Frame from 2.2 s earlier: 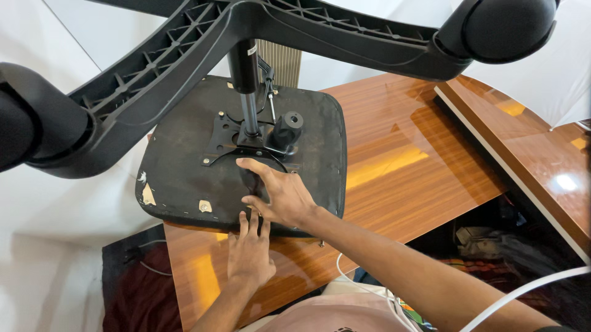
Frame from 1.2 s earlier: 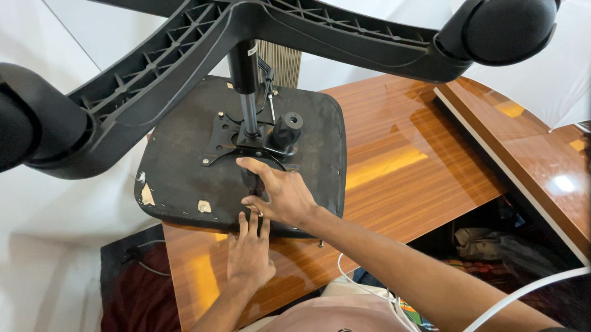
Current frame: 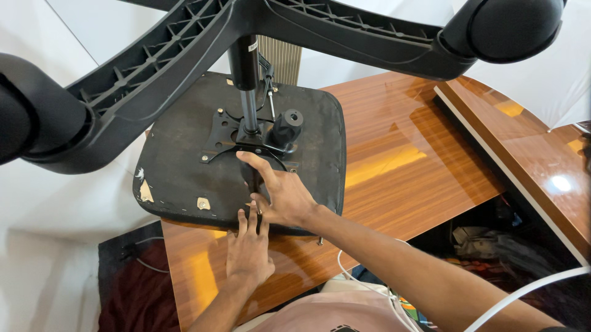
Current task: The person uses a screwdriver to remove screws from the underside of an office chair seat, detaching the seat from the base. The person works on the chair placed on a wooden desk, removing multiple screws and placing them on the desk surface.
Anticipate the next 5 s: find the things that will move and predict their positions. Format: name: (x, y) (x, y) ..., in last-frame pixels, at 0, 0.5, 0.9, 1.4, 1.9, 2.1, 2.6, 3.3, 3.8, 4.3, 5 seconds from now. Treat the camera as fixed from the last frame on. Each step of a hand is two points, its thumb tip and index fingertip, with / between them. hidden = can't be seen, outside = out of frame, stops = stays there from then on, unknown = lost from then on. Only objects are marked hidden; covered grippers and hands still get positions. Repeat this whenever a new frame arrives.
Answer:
right hand: (255, 200)/(244, 152) (255, 200)/(245, 152) (253, 199)/(241, 153) (258, 197)/(249, 151) (256, 199)/(244, 153) (249, 199)/(243, 154) (242, 204)/(232, 162) (249, 195)/(240, 155) (255, 195)/(242, 152) (251, 202)/(238, 158) (243, 199)/(239, 155)

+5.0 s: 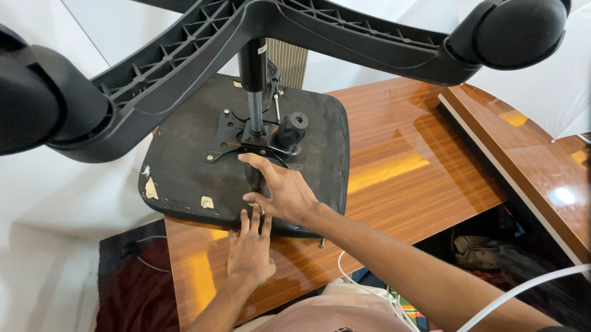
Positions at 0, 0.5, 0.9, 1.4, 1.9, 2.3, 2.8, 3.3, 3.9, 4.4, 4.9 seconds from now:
right hand: (248, 198)/(246, 155) (254, 198)/(249, 158) (251, 196)/(245, 154) (255, 201)/(240, 159) (253, 198)/(245, 158) (256, 200)/(249, 158) (253, 200)/(248, 154) (254, 202)/(249, 158) (250, 198)/(241, 156) (250, 196)/(233, 159) (253, 194)/(247, 151)

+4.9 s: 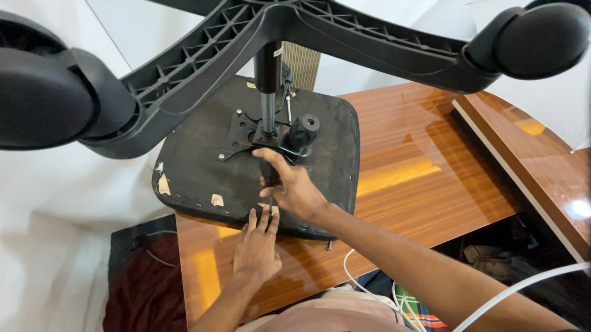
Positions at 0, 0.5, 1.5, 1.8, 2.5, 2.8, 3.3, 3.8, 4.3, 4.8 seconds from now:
black office chair: (268, 133) (268, 133) (268, 133) (268, 133) (268, 133) (268, 133) (271, 132) (281, 135) (278, 153) (263, 141)
black-handled screwdriver: (269, 176) (275, 180) (284, 178) (280, 184) (326, 161) (368, 172) (359, 179) (316, 222) (371, 140) (359, 180)
left hand: (270, 254)/(272, 209) (270, 253)/(272, 211) (270, 253)/(273, 217) (267, 252)/(273, 217) (269, 257)/(271, 218) (278, 255)/(268, 227) (281, 225)/(271, 233) (233, 209)/(200, 193) (257, 234)/(224, 237) (213, 240)/(189, 233)
right hand: (261, 194)/(256, 152) (267, 195)/(267, 157) (279, 187)/(281, 149) (279, 194)/(277, 160) (327, 170)/(324, 159) (347, 174)/(364, 186) (343, 181)/(354, 190) (298, 225)/(307, 238) (358, 151)/(374, 148) (347, 191)/(367, 194)

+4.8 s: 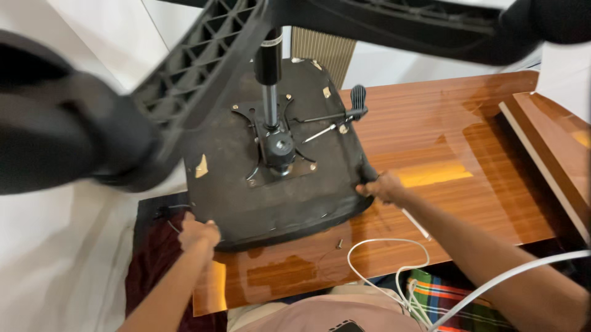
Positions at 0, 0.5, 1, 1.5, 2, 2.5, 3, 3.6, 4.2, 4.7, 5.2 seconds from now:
black-handled screwdriver: (371, 180) (342, 216) (347, 168) (333, 147) (327, 158) (307, 153) (313, 144) (304, 153) (312, 155) (307, 152) (310, 148)
left hand: (212, 223)/(191, 213) (178, 202)/(169, 199) (226, 75)/(144, 41) (268, 169)/(270, 151) (287, 231)/(295, 190) (288, 229)/(295, 190) (294, 228)/(297, 189) stops
right hand: (356, 189)/(378, 195) (332, 231)/(358, 231) (340, 184)/(342, 175) (322, 151)/(332, 133) (321, 167)/(326, 146) (294, 144)/(306, 138) (311, 136)/(314, 126) (298, 148)/(313, 144) (308, 145)/(322, 142) (301, 149)/(309, 139) (317, 155)/(308, 137)

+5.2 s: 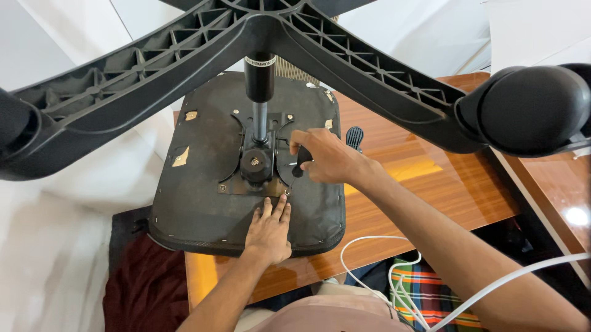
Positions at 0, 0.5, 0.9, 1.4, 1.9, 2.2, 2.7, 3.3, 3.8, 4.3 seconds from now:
right hand: (308, 168)/(299, 151) (306, 168)/(308, 152) (301, 173)/(301, 155) (296, 170)/(306, 157) (299, 164)/(306, 155) (304, 165)/(310, 157) (293, 167)/(306, 157) (299, 176)/(295, 162) (284, 157)/(302, 152) (306, 168)/(303, 152)

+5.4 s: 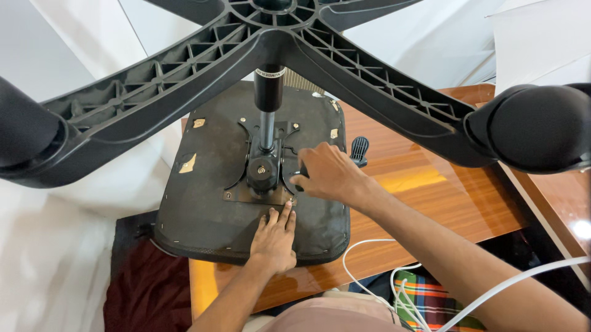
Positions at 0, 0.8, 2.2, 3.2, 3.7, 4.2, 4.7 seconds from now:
black-handled screwdriver: (302, 177) (305, 171) (305, 181) (307, 174) (303, 174) (293, 169) (291, 168)
right hand: (296, 180)/(308, 169) (304, 171)/(306, 156) (312, 184)/(309, 168) (311, 175)/(308, 157) (303, 181)/(303, 163) (295, 176)/(299, 157) (293, 175)/(308, 164)

